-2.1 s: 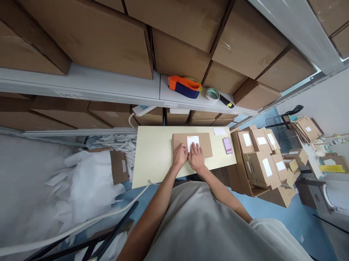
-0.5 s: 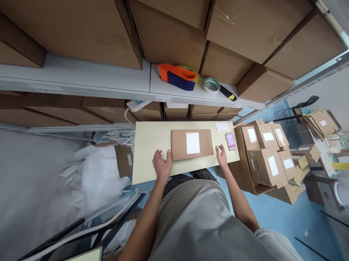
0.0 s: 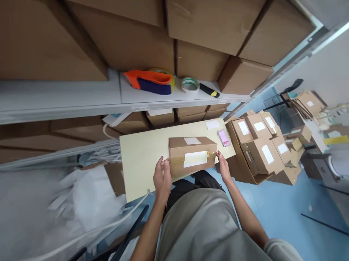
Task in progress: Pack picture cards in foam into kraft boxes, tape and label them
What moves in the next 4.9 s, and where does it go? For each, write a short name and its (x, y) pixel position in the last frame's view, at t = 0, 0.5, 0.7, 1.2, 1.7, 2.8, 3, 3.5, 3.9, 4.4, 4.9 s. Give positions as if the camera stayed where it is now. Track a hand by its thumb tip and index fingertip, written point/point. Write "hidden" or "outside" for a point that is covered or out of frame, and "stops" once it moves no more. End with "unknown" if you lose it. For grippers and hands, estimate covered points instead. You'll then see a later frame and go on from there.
labeled kraft box: (191, 154) (241, 153) (266, 145) (305, 124) (277, 129) stops
left hand: (165, 161)/(163, 156) (232, 150)/(226, 142) (260, 143)/(252, 134) (297, 115)/(287, 110) (279, 122)/(271, 120) (211, 229)/(202, 217) outside outside unknown
right hand: (220, 154)/(216, 150) (260, 164)/(256, 159) (282, 163)/(278, 156) (312, 148)/(309, 143) (278, 142)/(274, 140) (234, 202)/(225, 192) outside outside outside outside outside

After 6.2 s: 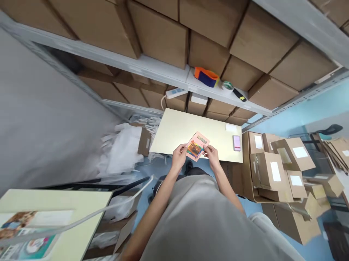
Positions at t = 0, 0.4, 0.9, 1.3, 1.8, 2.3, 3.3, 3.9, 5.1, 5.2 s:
pink picture card pack: (197, 146) (210, 141) (206, 131) (207, 131) (205, 126) (206, 130) (210, 129) (207, 129) (213, 131) (209, 130)
left hand: (189, 145)/(189, 147) (207, 143)/(205, 142) (208, 138)/(206, 134) (200, 133)/(198, 136) (204, 133)/(203, 135) (198, 133)/(197, 137) (201, 135)/(196, 132) (205, 138)/(204, 139) (206, 134)/(205, 135) (202, 132)/(199, 132)
right hand: (203, 145)/(203, 148) (217, 138)/(216, 138) (209, 131)/(207, 132) (212, 128)/(210, 129) (204, 129)/(203, 130) (210, 128)/(207, 132) (213, 130)/(209, 132) (207, 132)/(205, 132) (216, 130)/(212, 132) (215, 131)/(211, 133)

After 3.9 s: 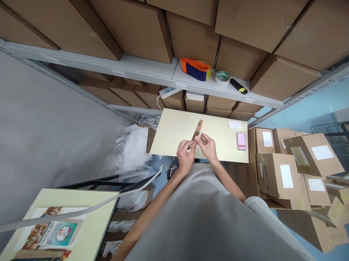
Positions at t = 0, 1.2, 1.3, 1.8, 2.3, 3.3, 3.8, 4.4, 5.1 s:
pink picture card pack: (198, 132) (205, 133) (201, 133) (186, 139) (197, 136) (195, 135) (184, 135) (167, 123) (167, 124)
left hand: (195, 142)/(196, 143) (196, 138)/(197, 138) (192, 135)/(192, 135) (195, 138)/(200, 138) (191, 139)/(190, 137) (184, 130)/(187, 135) (173, 140)/(172, 135) (156, 139)/(154, 134) (125, 157)/(120, 160)
right hand: (196, 136)/(197, 134) (208, 133)/(206, 134) (206, 134)/(205, 135) (184, 150)/(184, 152) (203, 135)/(204, 133) (206, 133)/(201, 138) (186, 137)/(191, 131) (167, 130)/(170, 128) (118, 154)/(120, 155)

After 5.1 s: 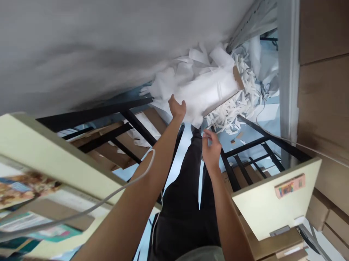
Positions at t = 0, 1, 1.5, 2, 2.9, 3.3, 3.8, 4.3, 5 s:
white foam sheet: hidden hidden (189, 106) (201, 117) (221, 130) (236, 150) (297, 221) (277, 214) (313, 247)
left hand: (185, 98)/(175, 92) (184, 102)/(184, 97) (197, 119)/(196, 118) (194, 128)/(192, 130) (206, 120)/(203, 110) (233, 153)/(242, 142) (305, 217)/(315, 203) (272, 205)/(268, 198) (303, 256)/(306, 256)
right hand: (205, 135)/(202, 130) (197, 128)/(194, 126) (199, 130)/(196, 129) (202, 120)/(209, 120) (230, 140)/(234, 131) (242, 166)/(236, 164) (286, 227)/(271, 221) (281, 229)/(267, 225) (307, 257)/(302, 240)

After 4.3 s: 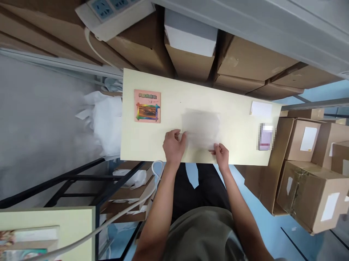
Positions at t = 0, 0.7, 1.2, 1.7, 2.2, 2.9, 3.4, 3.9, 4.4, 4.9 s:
pink picture card pack: (148, 106) (148, 106) (148, 106) (148, 106) (148, 106) (146, 107) (179, 127) (189, 127) stops
white foam sheet: (200, 133) (206, 127) (220, 129) (213, 129) (201, 129) (201, 129) (201, 129) (201, 129) (204, 129) (211, 127)
left hand: (184, 133)/(180, 132) (216, 144)/(222, 141) (197, 133)/(189, 128) (176, 126)/(174, 127) (165, 126)/(162, 125) (148, 117)/(137, 117) (171, 130)/(169, 136) (167, 130)/(162, 128) (172, 129)/(169, 125) (189, 129)/(190, 126)
right hand: (215, 141)/(215, 151) (222, 140)/(224, 130) (252, 134)/(248, 135) (250, 130)/(245, 134) (229, 128)/(235, 123) (176, 131)/(177, 120) (185, 127)/(187, 129) (194, 127)/(197, 129) (197, 127)/(199, 122) (198, 127)/(199, 120)

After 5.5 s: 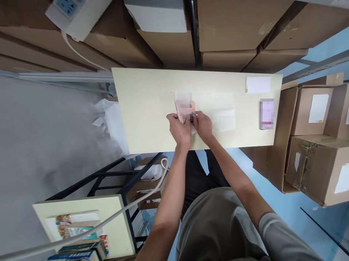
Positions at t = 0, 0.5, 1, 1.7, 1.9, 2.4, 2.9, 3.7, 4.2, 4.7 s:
pink picture card pack: (186, 111) (198, 107) (205, 113) (206, 112) (216, 110) (226, 112) (213, 116) (155, 96) (134, 106) (123, 106)
white foam sheet: (206, 111) (215, 111) (212, 113) (211, 113) (219, 109) (226, 112) (213, 116) (156, 96) (134, 106) (123, 106)
left hand: (186, 119)/(177, 116) (201, 123)/(199, 115) (201, 132)/(208, 119) (201, 119)/(199, 113) (215, 121)/(214, 113) (220, 116)/(218, 110) (213, 120)/(211, 121) (149, 113)/(151, 104) (132, 123)/(134, 114) (102, 146)/(99, 136)
right hand: (194, 115)/(194, 114) (195, 108)/(194, 103) (213, 111)/(213, 107) (216, 120)/(211, 114) (216, 120)/(212, 116) (235, 121)/(233, 118) (218, 119)/(220, 121) (164, 101)/(170, 101) (146, 111)/(149, 108) (136, 132)/(137, 131)

